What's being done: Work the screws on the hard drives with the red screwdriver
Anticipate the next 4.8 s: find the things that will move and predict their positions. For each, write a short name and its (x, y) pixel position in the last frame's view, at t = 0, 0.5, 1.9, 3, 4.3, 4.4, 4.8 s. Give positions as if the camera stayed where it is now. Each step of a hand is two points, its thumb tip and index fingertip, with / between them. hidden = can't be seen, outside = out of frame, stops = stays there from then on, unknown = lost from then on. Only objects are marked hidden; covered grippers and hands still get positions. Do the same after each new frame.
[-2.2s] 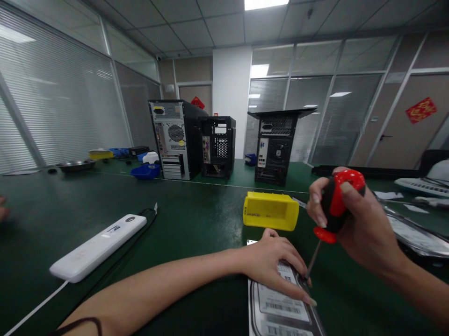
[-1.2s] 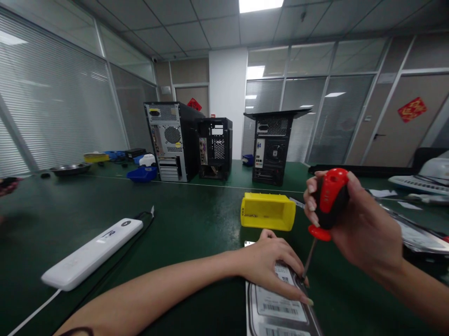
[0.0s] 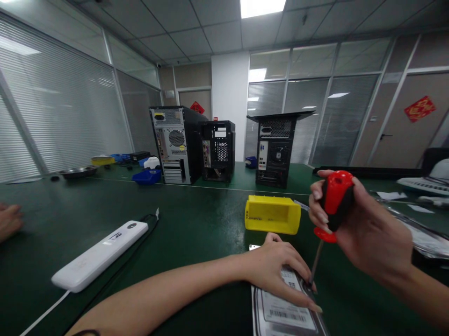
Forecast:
red and black screwdriver: (332, 213) (334, 214) (337, 215) (334, 215) (338, 220) stops
right hand: (353, 183)/(323, 176) (355, 183)/(326, 180) (360, 174)/(322, 191) (358, 170)/(315, 185) (341, 182)/(338, 197) (340, 179)/(335, 188) (340, 180)/(334, 184)

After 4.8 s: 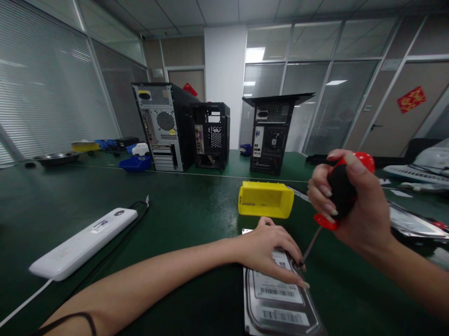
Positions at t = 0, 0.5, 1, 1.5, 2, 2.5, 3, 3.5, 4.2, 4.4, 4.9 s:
red and black screwdriver: (338, 201) (336, 200) (332, 200) (327, 202) (325, 198) (327, 201) stops
right hand: (343, 158)/(335, 164) (350, 155)/(332, 162) (325, 164)/(329, 185) (329, 166)/(324, 171) (334, 160)/(322, 169) (325, 168)/(330, 173) (332, 161)/(336, 172) (334, 161)/(336, 171) stops

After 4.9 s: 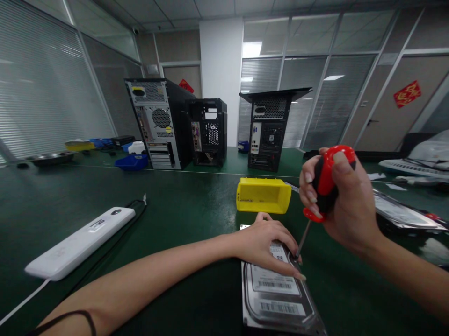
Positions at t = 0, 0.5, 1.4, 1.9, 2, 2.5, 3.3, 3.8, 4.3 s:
right hand: (333, 154)/(330, 165) (334, 155)/(331, 167) (333, 155)/(332, 164) (350, 154)/(322, 155) (352, 153)/(322, 152) (346, 154)/(322, 158) (342, 154)/(324, 173) stops

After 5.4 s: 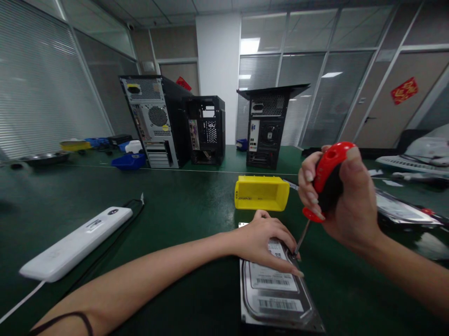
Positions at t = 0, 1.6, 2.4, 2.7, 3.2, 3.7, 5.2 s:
right hand: (347, 149)/(330, 161) (339, 156)/(334, 161) (346, 155)/(335, 157) (344, 153)/(336, 156) (344, 154)/(328, 152) (346, 154)/(327, 151) (337, 153)/(333, 158)

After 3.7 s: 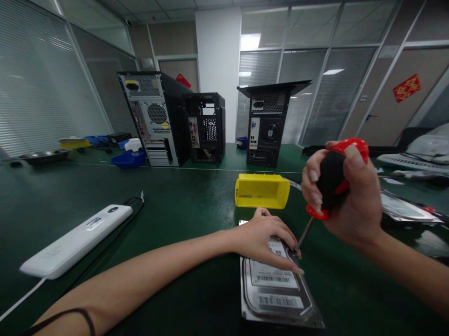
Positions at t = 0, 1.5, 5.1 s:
right hand: (349, 150)/(329, 148) (340, 149)/(335, 155) (367, 140)/(325, 152)

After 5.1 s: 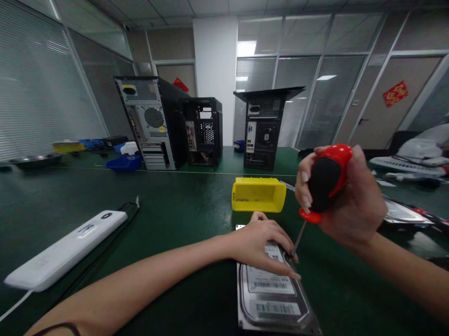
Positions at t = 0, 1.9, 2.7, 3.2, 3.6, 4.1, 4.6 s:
right hand: (356, 148)/(318, 159) (328, 153)/(322, 160) (336, 157)/(312, 155) (333, 157)/(329, 164) (358, 151)/(312, 155) (358, 151)/(308, 161) (346, 151)/(316, 159)

